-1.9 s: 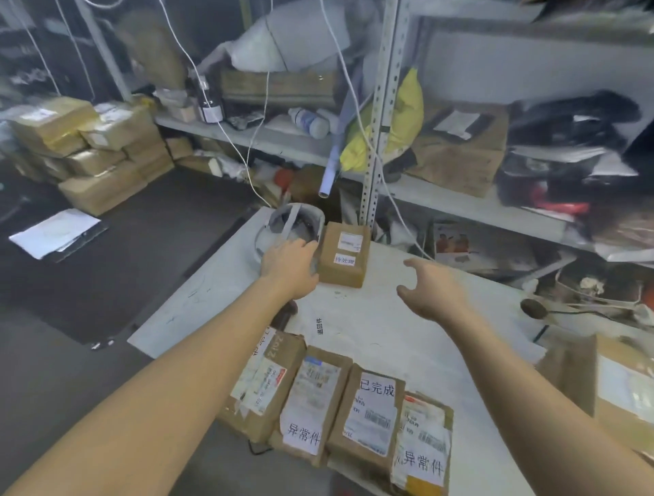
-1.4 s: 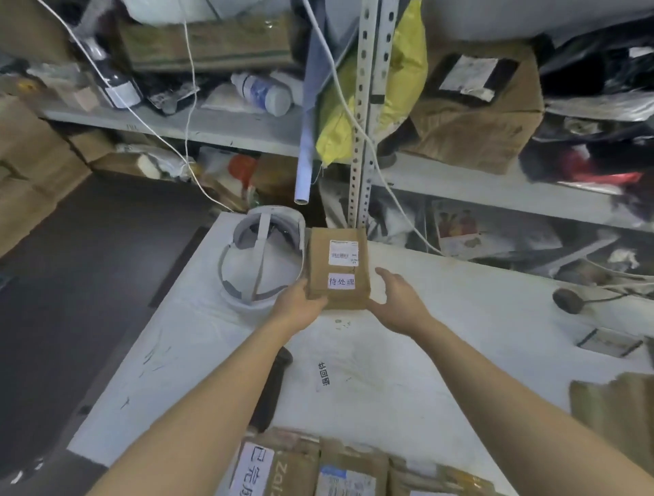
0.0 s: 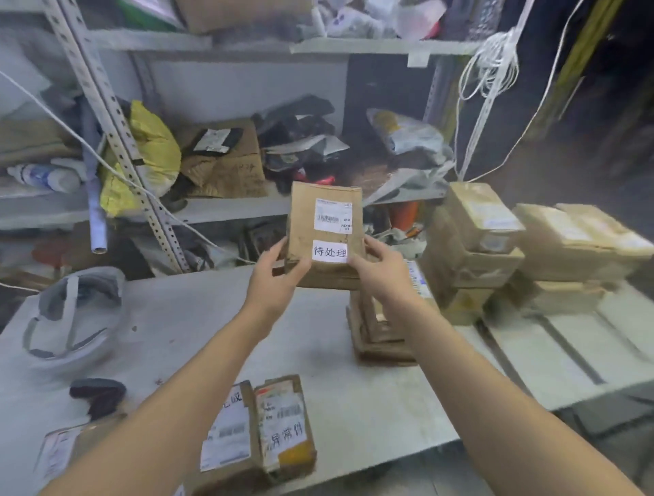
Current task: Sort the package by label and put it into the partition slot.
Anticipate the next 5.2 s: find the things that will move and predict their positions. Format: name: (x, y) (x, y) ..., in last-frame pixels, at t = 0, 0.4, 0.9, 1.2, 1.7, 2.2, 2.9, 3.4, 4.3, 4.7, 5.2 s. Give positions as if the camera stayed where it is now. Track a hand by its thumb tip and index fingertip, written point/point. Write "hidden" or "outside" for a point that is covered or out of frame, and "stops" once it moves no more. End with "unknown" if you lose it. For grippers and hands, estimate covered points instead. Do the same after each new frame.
large brown box labeled 待处理: (326, 233) (404, 250) (406, 265) (415, 257) (411, 274) (414, 280) stops
small brown box labeled 已完成: (225, 438) (225, 438) (225, 438) (225, 438) (225, 438) (225, 438) (225, 438) (227, 428) (232, 424) (232, 395) (285, 384)
yellow-taped box labeled 异常件: (283, 424) (283, 424) (283, 424) (283, 424) (283, 424) (283, 424) (283, 424) (282, 421) (299, 415) (306, 403) (372, 405)
left hand: (309, 257)/(290, 236) (399, 267)/(379, 251) (408, 282)/(386, 266) (423, 275)/(395, 258) (420, 296)/(379, 281) (324, 334)/(310, 289) (218, 436)/(202, 410) (267, 450)/(191, 426) (263, 455)/(208, 427) (263, 426)/(202, 392) (325, 420)/(257, 378)
right hand: (347, 252)/(353, 234) (434, 261)/(437, 246) (436, 274)/(435, 263) (454, 268)/(454, 255) (458, 291)/(458, 276) (400, 312)/(393, 285) (290, 408)/(301, 365) (258, 491)/(292, 418) (287, 465)/(312, 426) (296, 445)/(319, 411) (364, 440)/(398, 397)

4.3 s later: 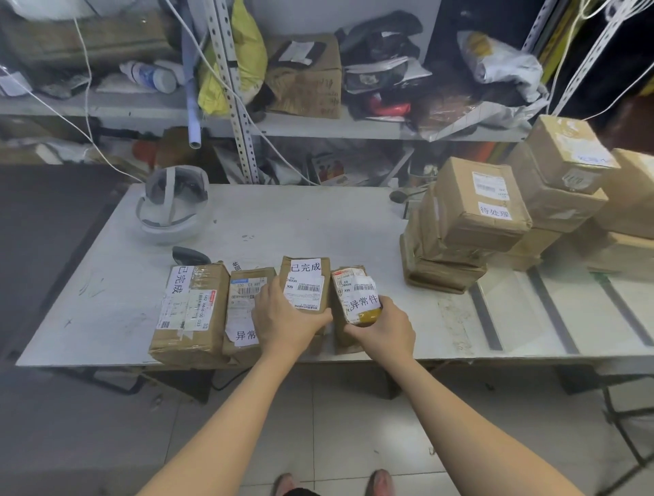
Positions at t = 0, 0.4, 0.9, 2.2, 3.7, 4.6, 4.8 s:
small brown box labeled 已完成: (305, 286) (310, 262) (356, 253) outside (612, 298) stops
yellow-taped box labeled 异常件: (356, 297) (367, 283) (426, 284) outside outside outside outside
left hand: (332, 306)/(288, 282) (336, 284)/(288, 252) (392, 280)/(339, 241) outside outside/(637, 281) (627, 317)/(593, 281) (542, 346)/(505, 311)
right hand: (346, 324)/(368, 305) (358, 305)/(379, 287) (422, 302)/(456, 281) outside outside outside (618, 323)/(594, 282)

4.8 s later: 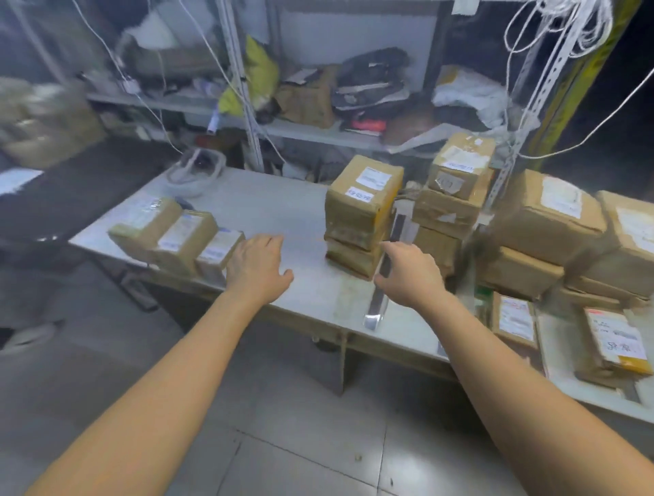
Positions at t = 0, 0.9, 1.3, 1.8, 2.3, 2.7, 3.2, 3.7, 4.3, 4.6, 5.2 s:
clear-taped brown box labeled 已完成: (144, 225) (144, 225) (150, 218) (140, 211) (141, 196) (158, 177) (231, 181) (393, 214) (554, 264) (554, 279) (531, 294)
brown box with blue-marked label 异常件: (185, 238) (185, 238) (185, 236) (181, 232) (189, 219) (202, 199) (290, 223) (463, 282) outside outside (638, 319)
left hand: (291, 266)/(279, 238) (137, 220)/(113, 197) (139, 229)/(114, 212) (116, 226)/(109, 209) (117, 210)/(106, 192) (136, 193)/(122, 175) (211, 209)/(193, 181) (391, 250)/(360, 206) (576, 298)/(524, 257) (597, 313)/(538, 277) (576, 328)/(528, 294)
right hand: (373, 275)/(375, 244) (205, 221)/(209, 200) (173, 230)/(191, 211) (126, 232)/(184, 231) (145, 221)/(182, 224) (155, 201)/(197, 203) (243, 224)/(291, 230) (421, 290)/(483, 300) (636, 330)/outside outside (653, 332)/outside

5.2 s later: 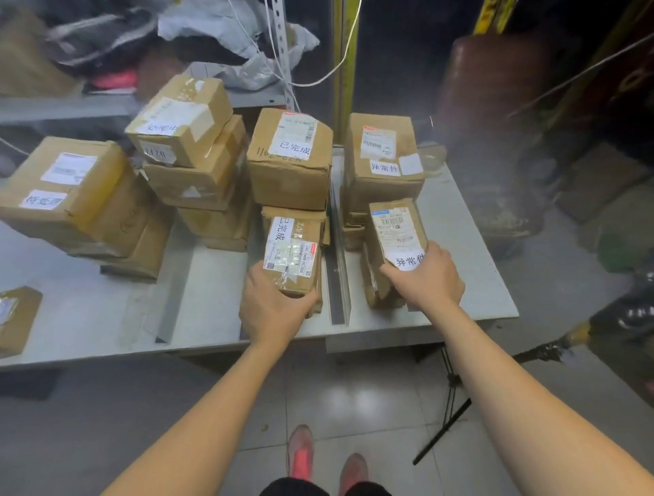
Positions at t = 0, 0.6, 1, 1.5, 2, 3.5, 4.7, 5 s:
small yellow-taped box labeled 处理中: (15, 320) (15, 320) (15, 320) (15, 320) hidden outside outside outside
left hand: (315, 286)/(270, 265) (328, 295)/(265, 245) (310, 269)/(264, 225) (158, 260)/(128, 221) outside outside outside outside
right hand: (382, 264)/(420, 251) (379, 268)/(427, 240) (365, 254)/(401, 215) (260, 264)/(265, 210) (18, 332)/(24, 272) outside outside outside

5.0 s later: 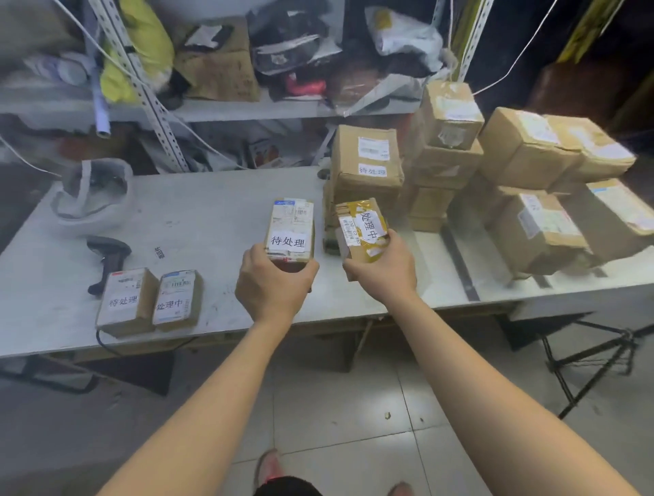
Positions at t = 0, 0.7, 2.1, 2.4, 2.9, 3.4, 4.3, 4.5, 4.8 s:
small box with blue-marked label 待处理: (289, 232) (369, 265) (369, 272) stops
small yellow-taped box labeled 处理中: (361, 229) (478, 228) (439, 267) stops
small box with red-marked label 待处理: (127, 302) (127, 302) (127, 302) (127, 302) (127, 302) (127, 302) (122, 289) (116, 286) (116, 281)
left hand: (313, 257)/(274, 249) (400, 284)/(365, 276) (407, 261)/(381, 231) (364, 273)/(333, 239) (203, 313)/(169, 288) (108, 320)/(75, 295) (128, 305)/(96, 301) (114, 306)/(87, 297) (106, 304)/(85, 291)
right hand: (344, 261)/(370, 238) (469, 247)/(488, 236) (440, 249)/(437, 223) (408, 257)/(399, 225) (288, 283)/(278, 244) (196, 297)/(196, 263) (134, 311)/(187, 283) (140, 315)/(187, 293) (142, 306)/(184, 294)

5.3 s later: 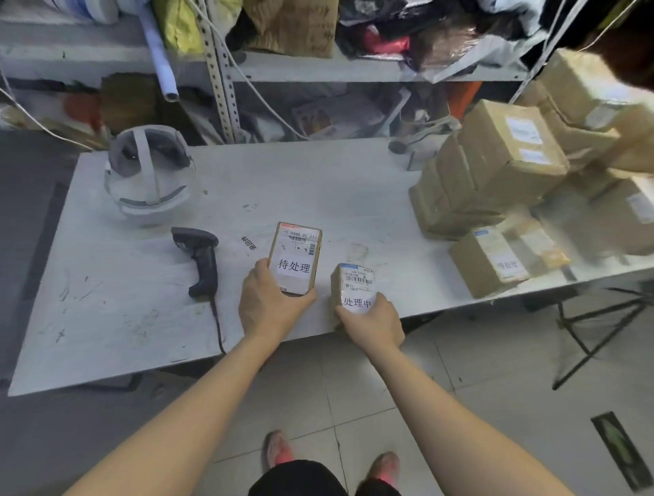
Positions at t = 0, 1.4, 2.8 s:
small box with red-marked label 待处理: (294, 259) (517, 234) (542, 233)
small box with blue-marked label 处理中: (354, 288) (595, 220) (564, 234)
left hand: (318, 289)/(275, 264) (559, 254)/(509, 235) (589, 250)/(537, 239)
right hand: (337, 308)/(364, 303) (607, 236)/(612, 229) (582, 242)/(578, 226)

